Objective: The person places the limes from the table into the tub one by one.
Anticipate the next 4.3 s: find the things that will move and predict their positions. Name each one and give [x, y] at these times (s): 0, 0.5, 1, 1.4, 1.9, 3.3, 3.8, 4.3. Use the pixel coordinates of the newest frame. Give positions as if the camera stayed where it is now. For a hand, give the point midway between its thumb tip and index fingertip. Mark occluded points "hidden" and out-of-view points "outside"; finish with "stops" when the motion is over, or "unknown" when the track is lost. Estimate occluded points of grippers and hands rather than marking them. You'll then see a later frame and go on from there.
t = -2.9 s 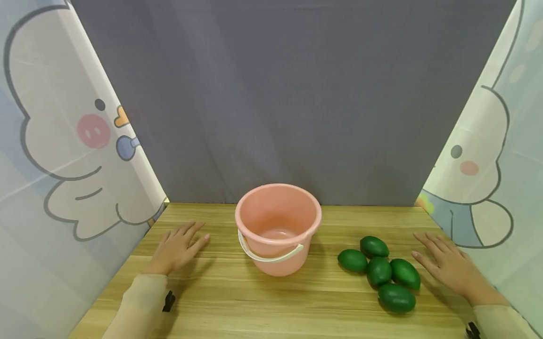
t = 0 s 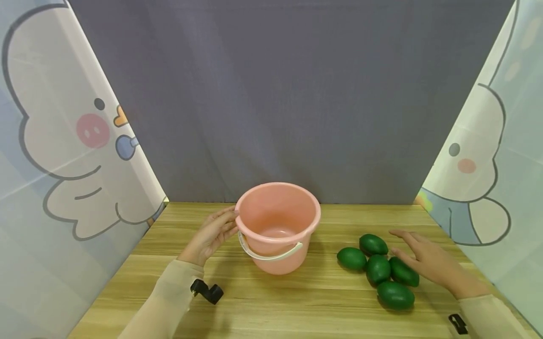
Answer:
right hand: [396, 246] [388, 246] [380, 245] [375, 245] [371, 247] [369, 246] [369, 246] [372, 242]

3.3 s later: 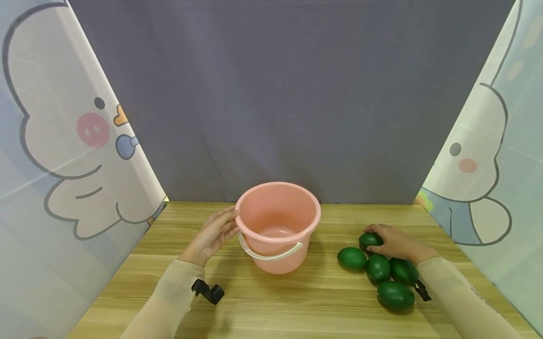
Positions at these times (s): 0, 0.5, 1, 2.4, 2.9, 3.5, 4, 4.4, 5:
dark green lime: [372, 243] [372, 243] [375, 239] [362, 223] [357, 218] [350, 212] [342, 209] [335, 206] [320, 201]
right hand: [369, 245] [369, 246] [372, 242] [358, 227] [354, 221] [349, 216] [341, 213] [333, 211] [318, 206]

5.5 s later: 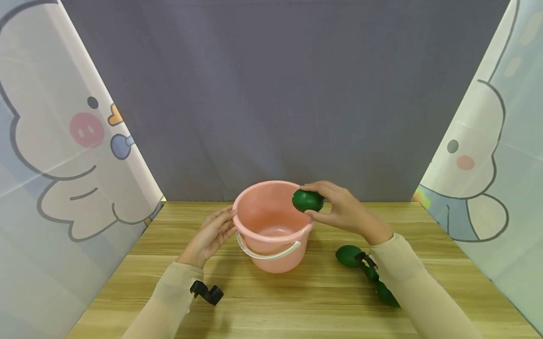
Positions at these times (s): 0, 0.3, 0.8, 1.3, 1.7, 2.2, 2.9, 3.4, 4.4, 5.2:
dark green lime: [308, 201] [306, 201] [301, 204] [300, 207] [263, 231] stops
right hand: [305, 204] [301, 205] [297, 208] [297, 208] [296, 208] [299, 209] [314, 209] [328, 212] [349, 221] [350, 236]

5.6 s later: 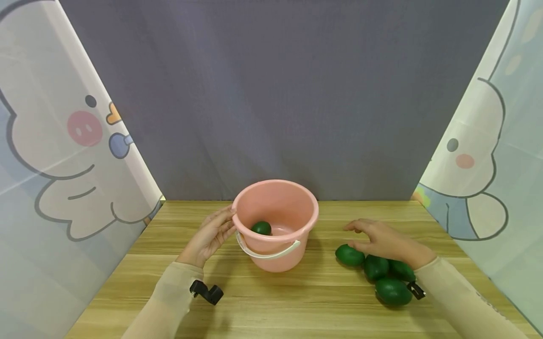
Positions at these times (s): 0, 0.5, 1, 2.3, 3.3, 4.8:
dark green lime: [350, 255] [350, 255] [350, 255] [349, 254] [349, 251] [353, 231]
right hand: [350, 242] [350, 249] [350, 255] [348, 261] [347, 257] [353, 235]

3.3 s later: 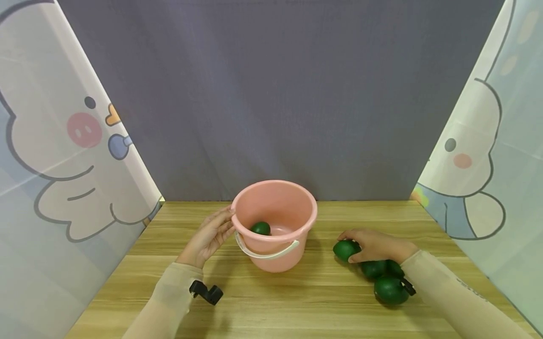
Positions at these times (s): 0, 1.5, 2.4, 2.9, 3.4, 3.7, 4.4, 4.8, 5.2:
dark green lime: [348, 250] [352, 231] [351, 214] [349, 210] [342, 206] [338, 203] [327, 200] [320, 198] [313, 197]
right hand: [345, 257] [352, 235] [351, 218] [351, 215] [344, 210] [339, 208] [328, 205] [321, 204] [313, 201]

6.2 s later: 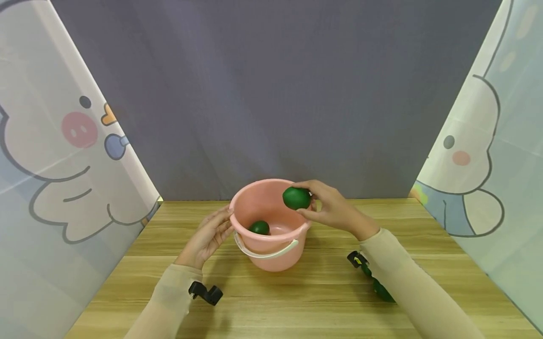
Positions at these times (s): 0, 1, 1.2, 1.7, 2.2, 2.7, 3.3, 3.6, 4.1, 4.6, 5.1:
dark green lime: [297, 198] [287, 232] [287, 232] hidden hidden hidden hidden hidden hidden hidden hidden
right hand: [296, 202] [296, 206] [297, 206] [301, 205] [310, 205] [320, 206] [335, 210] [344, 213] [352, 221] [358, 237] [359, 252]

